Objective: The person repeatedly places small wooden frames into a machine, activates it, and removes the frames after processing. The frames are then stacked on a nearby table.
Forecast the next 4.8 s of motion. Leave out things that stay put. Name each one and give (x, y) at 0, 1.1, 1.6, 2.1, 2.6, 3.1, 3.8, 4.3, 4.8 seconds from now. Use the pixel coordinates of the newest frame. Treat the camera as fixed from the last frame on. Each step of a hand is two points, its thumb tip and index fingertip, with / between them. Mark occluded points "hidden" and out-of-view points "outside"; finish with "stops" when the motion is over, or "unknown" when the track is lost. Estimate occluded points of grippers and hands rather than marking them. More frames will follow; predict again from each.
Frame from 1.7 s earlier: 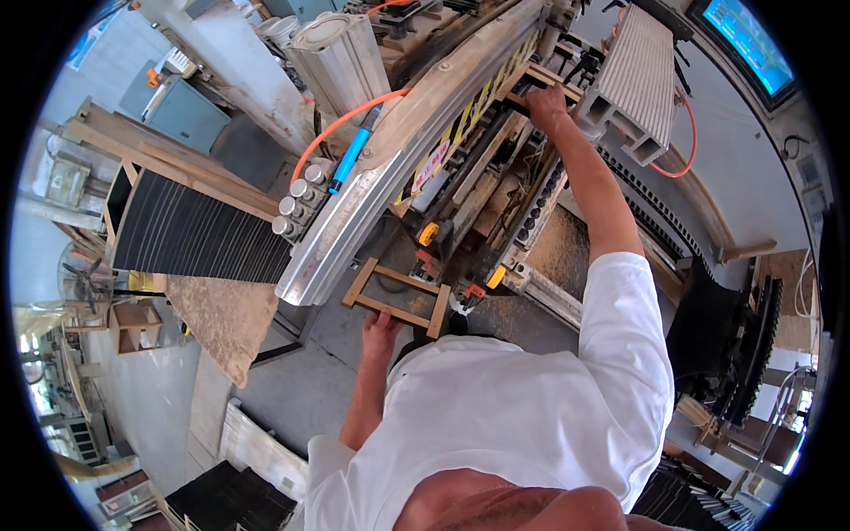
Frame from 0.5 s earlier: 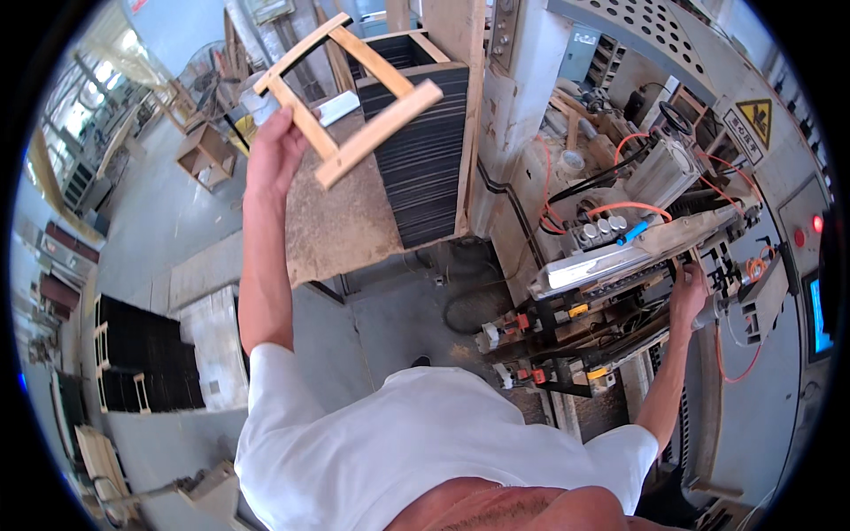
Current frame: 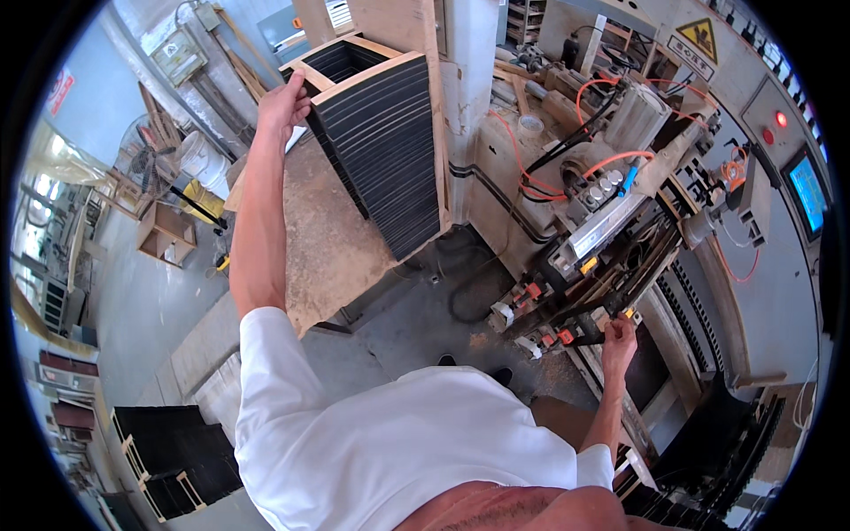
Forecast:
small wooden frame: (677, 199) (677, 199) (677, 199) (668, 207) (661, 226) (655, 241) (608, 301) (538, 303) (529, 305)
small wooden frame: hidden (605, 486) (648, 466) (657, 435) (693, 342) (663, 248) (661, 222) (670, 203) (665, 196)
left hand: (298, 73)/(302, 87) (532, 342)/(531, 341) (616, 262)/(615, 264) (661, 203)/(651, 215) (649, 227)/(642, 230) (630, 258)/(634, 254) (561, 313)/(566, 306) (497, 313)/(500, 310) (494, 317)/(493, 314)
right hand: (611, 324)/(614, 323) (587, 485)/(594, 486) (633, 473)/(641, 470) (646, 442)/(653, 441) (678, 369)/(686, 360) (648, 274)/(654, 260) (653, 238)/(654, 228) (662, 217)/(662, 206) (656, 203)/(653, 198)

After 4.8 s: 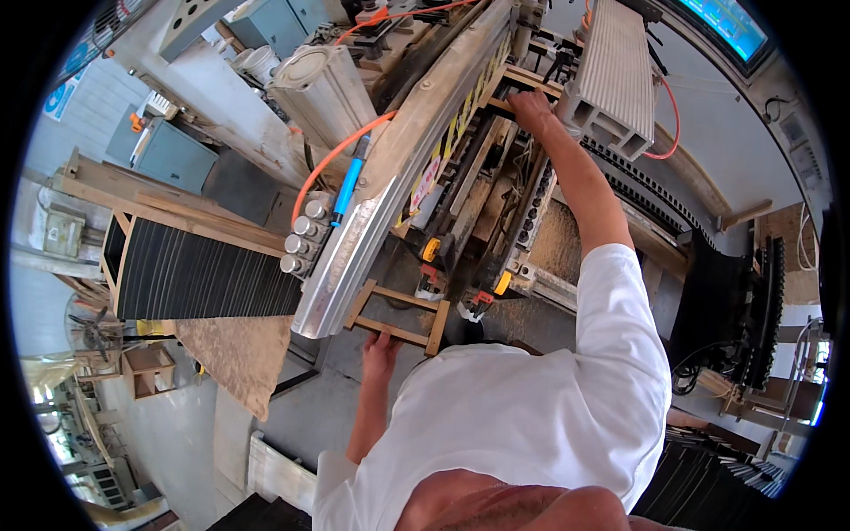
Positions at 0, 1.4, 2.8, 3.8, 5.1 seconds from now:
small wooden frame: (397, 316) (382, 337) (105, 266) (113, 253) (113, 253)
small wooden frame: (527, 96) (520, 91) (539, 104) (539, 104) (524, 149)
small wooden frame: (595, 441) (595, 441) (595, 441) (593, 447) (604, 257)
left hand: (385, 331)/(386, 325) (378, 349)/(380, 343) (117, 280)/(113, 275) (452, 329)/(454, 317) (506, 162)/(506, 167)
right hand: (520, 109)/(513, 106) (522, 104)/(519, 101) (475, 336)/(479, 328) (578, 438)/(589, 434) (590, 293)/(595, 277)

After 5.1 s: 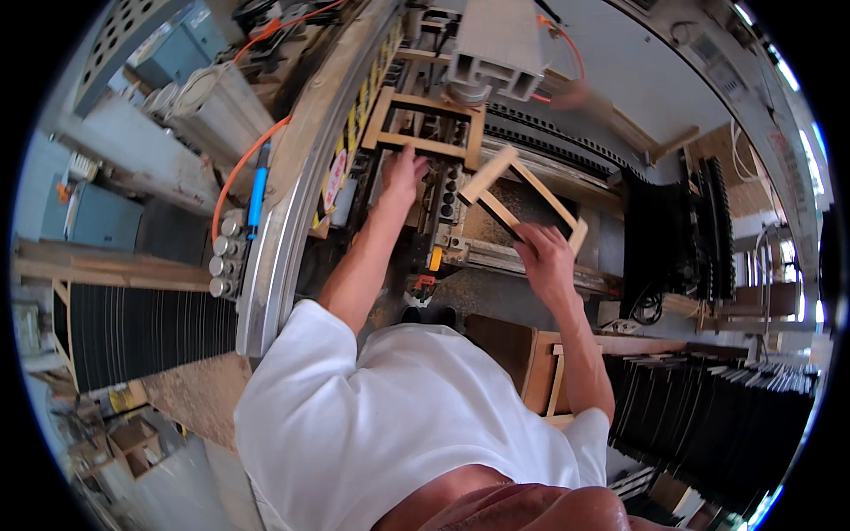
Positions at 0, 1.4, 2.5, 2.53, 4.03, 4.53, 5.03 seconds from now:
small wooden frame: (425, 127) (357, 323) (348, 337) (349, 338) (92, 405) (63, 303) (58, 331)
small wooden frame: (523, 206) (423, 112) (418, 75) stops
left hand: (410, 144)/(412, 149) (331, 344)/(340, 331) (331, 350)/(337, 345) (333, 350)/(338, 345) (91, 458)/(86, 437) (51, 344)/(64, 341) (73, 356)/(66, 356)
right hand: (522, 246)/(522, 229) (425, 129)/(414, 117) (410, 92)/(403, 87) (408, 94)/(401, 89) (391, 97)/(398, 91) (429, 271)/(434, 266) (448, 310)/(450, 300)

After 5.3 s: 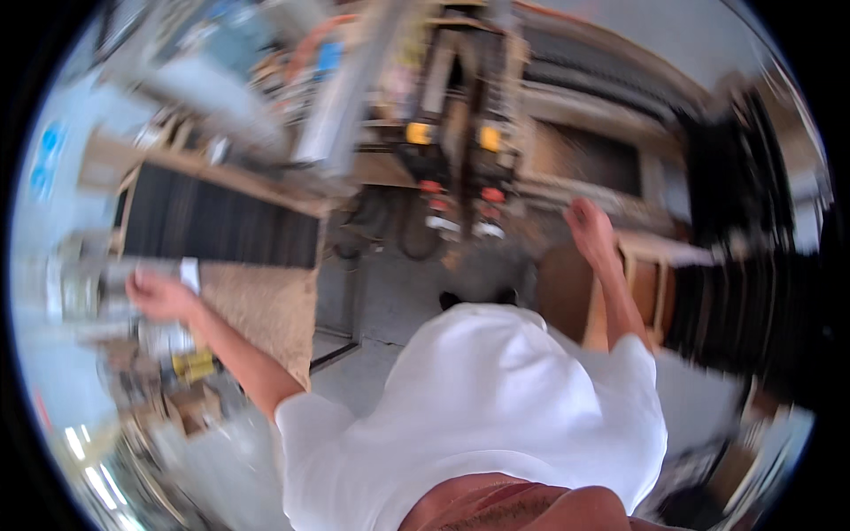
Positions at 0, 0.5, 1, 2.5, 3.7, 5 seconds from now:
small wooden frame: (461, 16) (461, 16) (461, 16) (452, 73) (394, 227) (413, 233)
small wooden frame: (645, 292) (645, 296) (673, 263) (474, 39) (467, 10) (447, 21)
left hand: (140, 274)/(133, 275) (458, 225)/(458, 217) (463, 73)/(465, 74) (452, 90)/(456, 88) (378, 252)/(383, 247) (405, 258)/(407, 257)
right hand: (569, 214)/(573, 206) (622, 306)/(635, 300) (658, 281)/(665, 276) (483, 73)/(472, 60) (472, 23)/(464, 18) (453, 35)/(446, 33)

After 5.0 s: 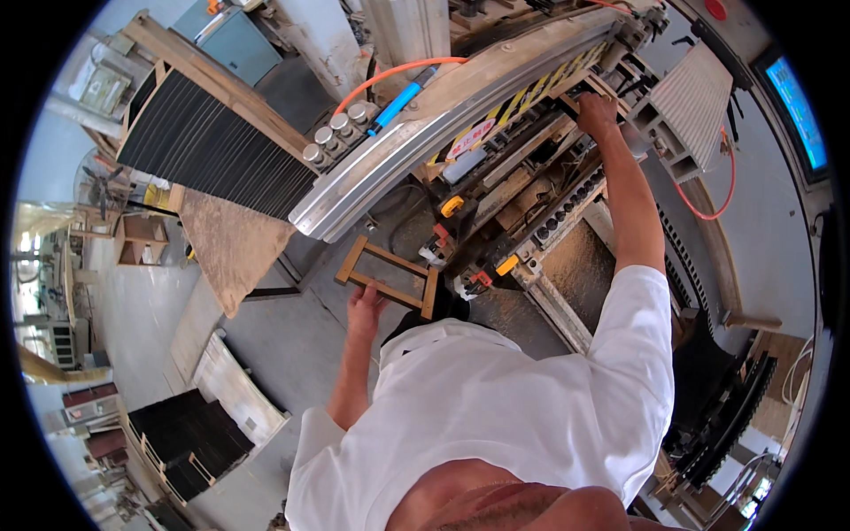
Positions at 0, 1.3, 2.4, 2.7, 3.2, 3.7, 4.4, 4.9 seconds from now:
small wooden frame: (388, 276) (173, 67) (148, 84) stops
small wooden frame: (592, 100) (617, 121) (617, 121) (617, 121) (617, 121) (617, 121) (613, 122) (569, 159)
small wooden frame: hidden hidden hidden hidden hidden hidden (640, 345) (614, 221)
left hand: (371, 282)/(375, 279) (137, 90)/(148, 88) (170, 191)/(173, 170) (419, 309)/(431, 296) (502, 440)/(510, 439) (495, 323)/(501, 322) (599, 117)/(593, 126) (557, 183)/(560, 181)
right hand: (587, 113)/(584, 105) (509, 236)/(515, 229) (480, 342)/(485, 339) (494, 405)/(502, 401) unknown

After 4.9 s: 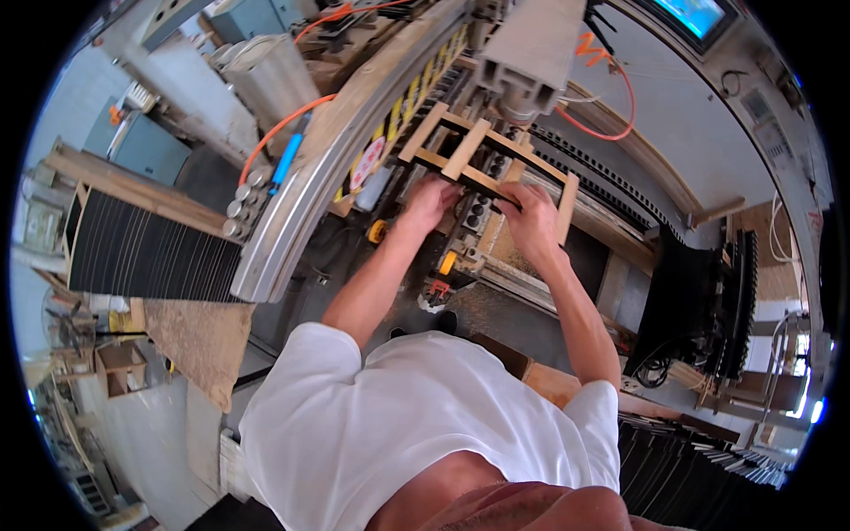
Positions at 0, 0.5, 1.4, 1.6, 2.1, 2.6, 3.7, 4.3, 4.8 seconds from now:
small wooden frame: (449, 147) (434, 181) (343, 306) (341, 309) (348, 305) (350, 311) (122, 383) (76, 216) (64, 241)
small wooden frame: (511, 178) (466, 161) (475, 100) (478, 84) (478, 83) (473, 80) (479, 84) stops
left hand: (451, 174)/(454, 171) (434, 198)/(440, 194) (332, 333)/(331, 319) (334, 336)/(332, 325) (342, 328)/(342, 320) (347, 331)/(346, 323) (130, 392)/(128, 376) (64, 232)/(73, 233) (163, 326)/(173, 318)
right hand: (506, 205)/(506, 192) (463, 186)/(460, 171) (463, 118)/(461, 109) (464, 107)/(462, 98) (464, 97)/(462, 92) (463, 96)/(458, 93) (469, 90)/(472, 82) (456, 250)/(462, 242) (519, 317)/(528, 307)

